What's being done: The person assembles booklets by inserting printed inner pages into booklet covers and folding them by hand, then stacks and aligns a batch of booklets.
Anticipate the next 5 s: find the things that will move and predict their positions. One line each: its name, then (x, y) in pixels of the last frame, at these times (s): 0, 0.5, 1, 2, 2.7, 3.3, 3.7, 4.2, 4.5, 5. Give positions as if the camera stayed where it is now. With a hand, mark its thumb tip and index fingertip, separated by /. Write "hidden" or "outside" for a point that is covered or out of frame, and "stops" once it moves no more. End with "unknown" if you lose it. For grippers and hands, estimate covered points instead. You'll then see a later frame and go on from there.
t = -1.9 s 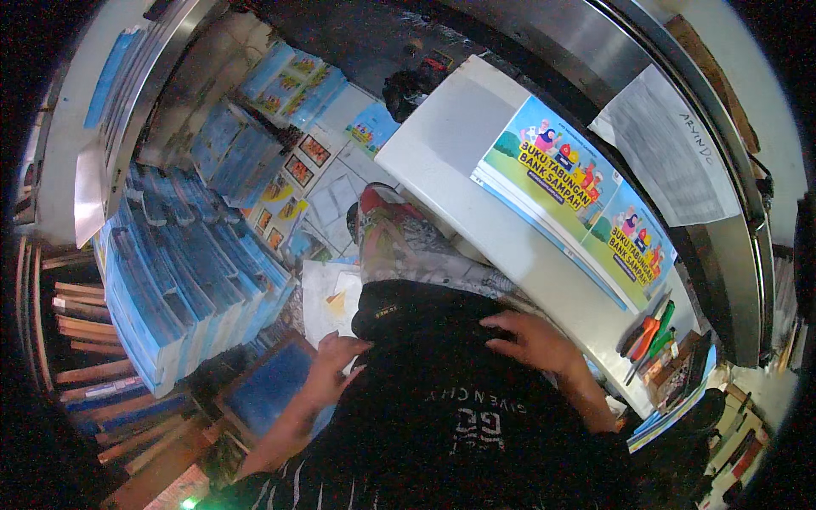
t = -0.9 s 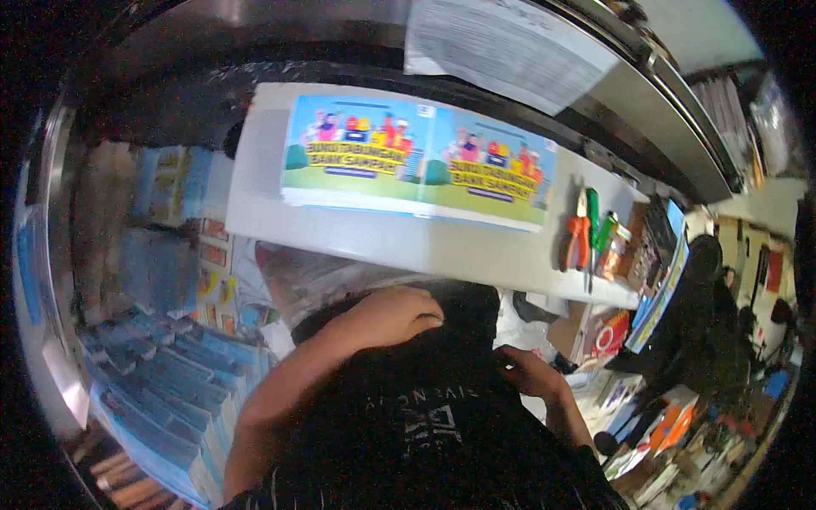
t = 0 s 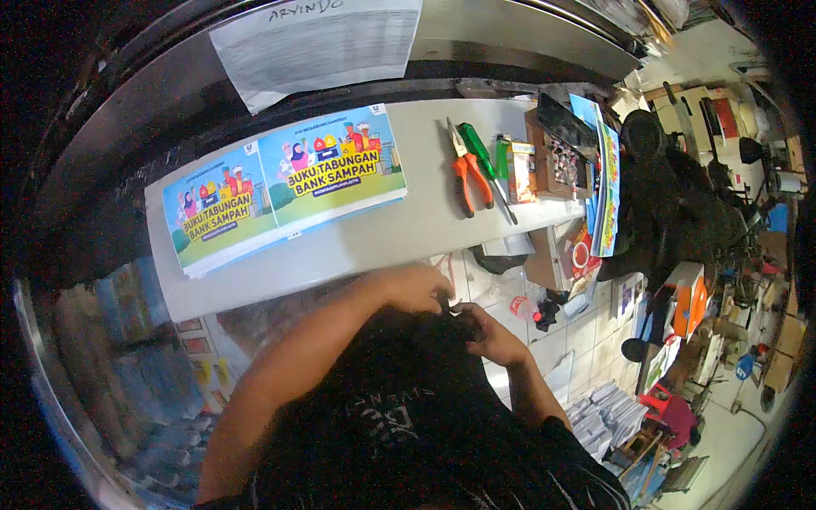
left hand: (434, 312)/(445, 299) (429, 319)/(444, 306) (453, 322)/(455, 311) (489, 363)/(461, 342) (485, 361)/(468, 343) (433, 352)/(409, 330) (367, 336)/(357, 320) (329, 367)/(328, 360) (267, 382)/(272, 376) (319, 391)/(323, 392)
right hand: (466, 352)/(452, 312) (466, 368)/(460, 354) (459, 355)/(457, 329) (496, 311)/(498, 314) (490, 336)/(492, 335) (459, 333)/(463, 327) (445, 303)/(449, 275) (381, 323)/(372, 308) (392, 315)/(384, 304) (427, 189)/(430, 183)

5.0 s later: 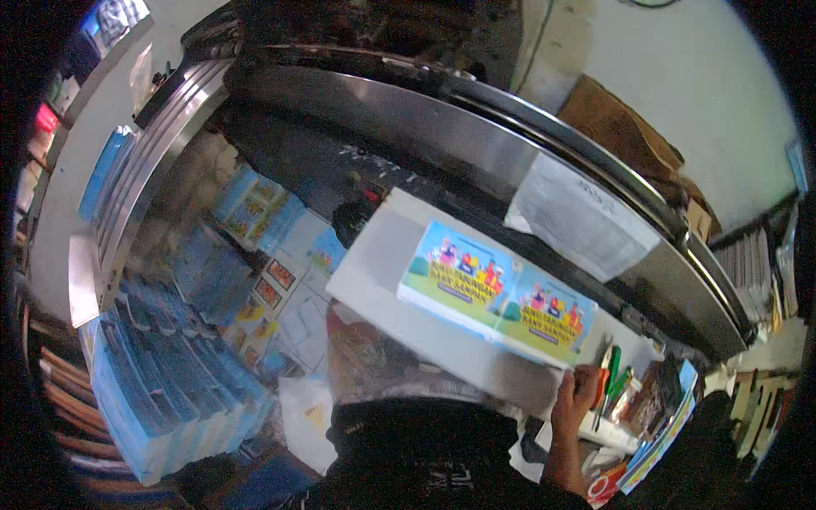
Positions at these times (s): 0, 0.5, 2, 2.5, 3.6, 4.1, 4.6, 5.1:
colorful printed booklet: (501, 291) (501, 291) (502, 301) (568, 144) (173, 98) stops
colorful printed booklet: hidden hidden hidden (508, 302) (420, 263) (547, 129) (198, 68) (198, 68)
colorful printed booklet: hidden hidden hidden hidden hidden (506, 302) (498, 295) (533, 258)
left hand: (336, 425)/(335, 428) (341, 369)/(342, 373) (399, 228)/(397, 215) (405, 239)/(403, 230) (400, 216)/(387, 212) (402, 215)/(388, 211) (404, 214)/(390, 212) (405, 214)/(392, 217)
right hand: (571, 374)/(574, 372) (583, 399)/(601, 392) (519, 347)/(526, 312) (601, 184)/(590, 161) (564, 331)/(551, 310) (609, 195)/(594, 174) (511, 354)/(517, 307) (608, 259)/(613, 254)

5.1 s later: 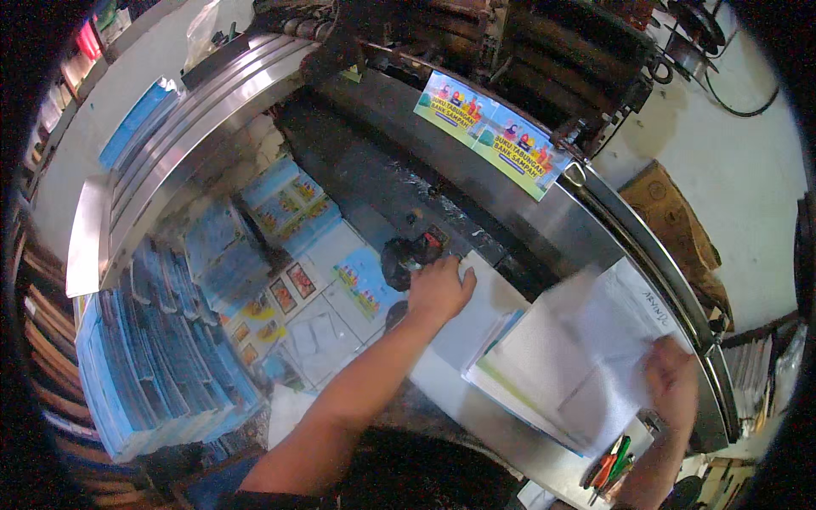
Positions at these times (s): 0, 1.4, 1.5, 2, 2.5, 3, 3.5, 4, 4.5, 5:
colorful printed booklet: (593, 357) (288, 56) stops
colorful printed booklet: hidden (619, 316) (675, 232) (604, 227) stops
colorful printed booklet: hidden (546, 383) (546, 383) (546, 383) (539, 373) (541, 377) (551, 380) (547, 380) (723, 210) (639, 269)
right hand: (653, 368)/(658, 365) (685, 329)/(686, 316) (726, 291)/(730, 259) (624, 355)/(629, 330) (555, 426)/(567, 391) (590, 415)/(582, 396) (574, 430)/(572, 406) (570, 434)/(568, 414) (748, 278)/(748, 247) (618, 361)/(620, 340)

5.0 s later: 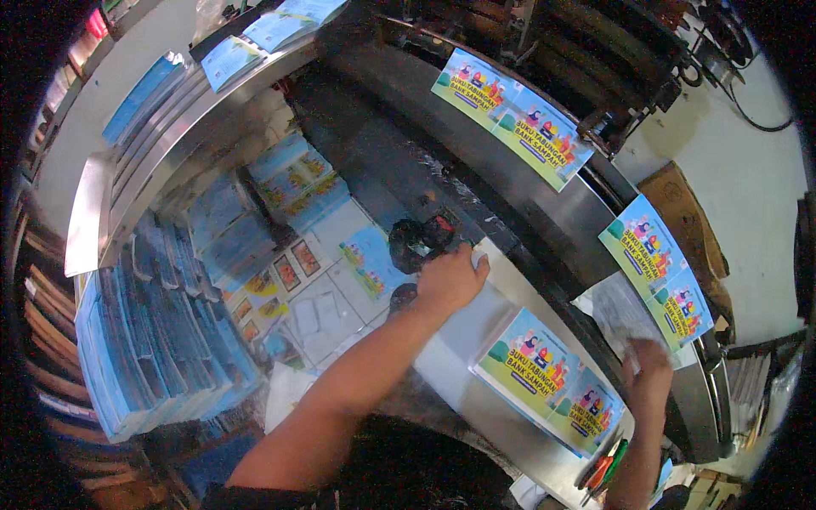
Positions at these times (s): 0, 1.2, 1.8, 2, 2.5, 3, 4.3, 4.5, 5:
colorful printed booklet: (551, 380) (665, 247) (514, 122) (514, 122) (514, 122) (514, 122) hidden hidden hidden
colorful printed booklet: hidden (554, 383) (551, 383) (545, 387) (549, 402) (661, 279) (516, 120) stops
colorful printed booklet: hidden hidden hidden hidden hidden hidden (552, 379) (545, 386) (582, 373)
right hand: (627, 366)/(631, 345) (687, 312)/(685, 286) (539, 441)/(562, 395) (530, 443)/(553, 399) (598, 423)/(597, 402) (648, 329)/(654, 302) (597, 378)/(609, 351) (530, 439)/(550, 407) (659, 377)/(662, 368)

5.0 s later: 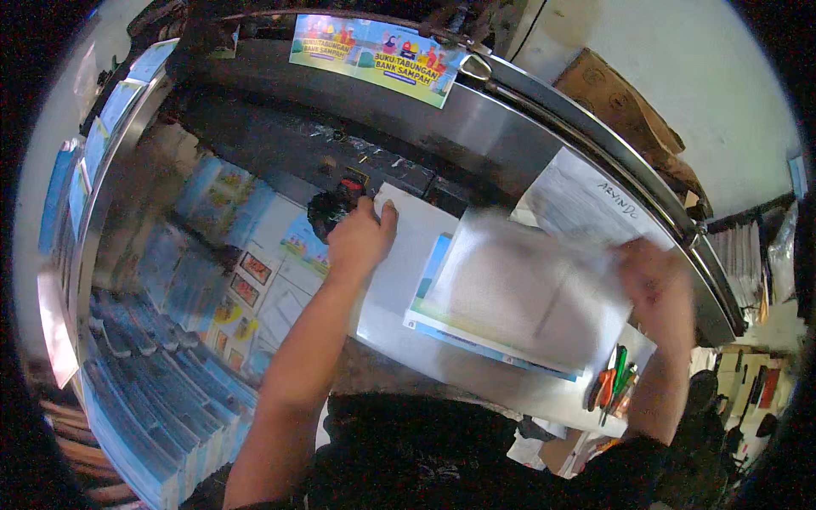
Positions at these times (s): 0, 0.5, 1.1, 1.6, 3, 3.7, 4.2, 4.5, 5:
colorful printed booklet: (533, 291) (586, 145) (511, 101) (511, 101) (511, 101) hidden hidden hidden hidden
colorful printed booklet: hidden (512, 303) (498, 294) (617, 45) (339, 53) (339, 53) (339, 53) hidden hidden
colorful printed booklet: hidden hidden hidden (508, 296) (637, 71) (387, 60) stops
colorful printed booklet: hidden hidden hidden hidden (509, 297) (490, 314) (485, 315) (487, 312) (614, 122)
right hand: (629, 271)/(630, 260) (599, 221)/(595, 192) (522, 364)/(528, 327) (681, 151)/(675, 122) (693, 164)/(688, 131) (509, 372)/(517, 327) (513, 381)/(516, 329) (527, 368)/(521, 336) (656, 191)/(648, 159)

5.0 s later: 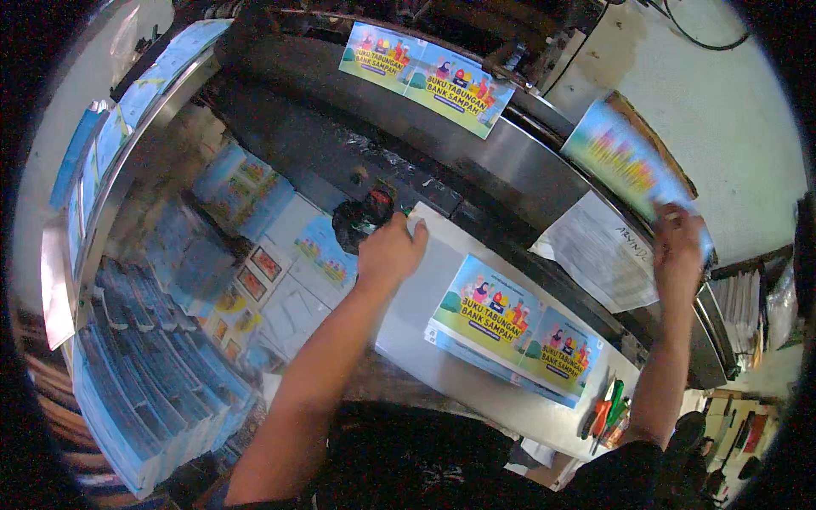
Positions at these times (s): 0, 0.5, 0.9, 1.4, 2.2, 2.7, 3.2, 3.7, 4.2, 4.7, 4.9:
colorful printed booklet: (634, 168) (421, 77) (421, 77) (421, 77) (421, 77) hidden hidden hidden hidden hidden hidden
colorful printed booklet: (520, 325) (494, 344) (504, 335) (610, 178) (413, 77) (413, 77) (413, 77) (413, 77) (413, 77) hidden hidden
colorful printed booklet: hidden hidden hidden (516, 324) (500, 341) (680, 118) (610, 198) stops
colorful printed booklet: hidden hidden hidden hidden hidden (516, 320) (514, 316) (501, 331) (506, 337) (623, 134) (601, 186)
right hand: (665, 235)/(661, 206) (507, 404)/(518, 361) (530, 385)/(528, 355) (643, 236)/(639, 207) (519, 396)/(520, 359) (689, 220)/(689, 195) (520, 375)/(530, 339) (509, 388)/(520, 354) (559, 359)/(553, 348) (652, 204)/(645, 173) (610, 248)/(605, 227)

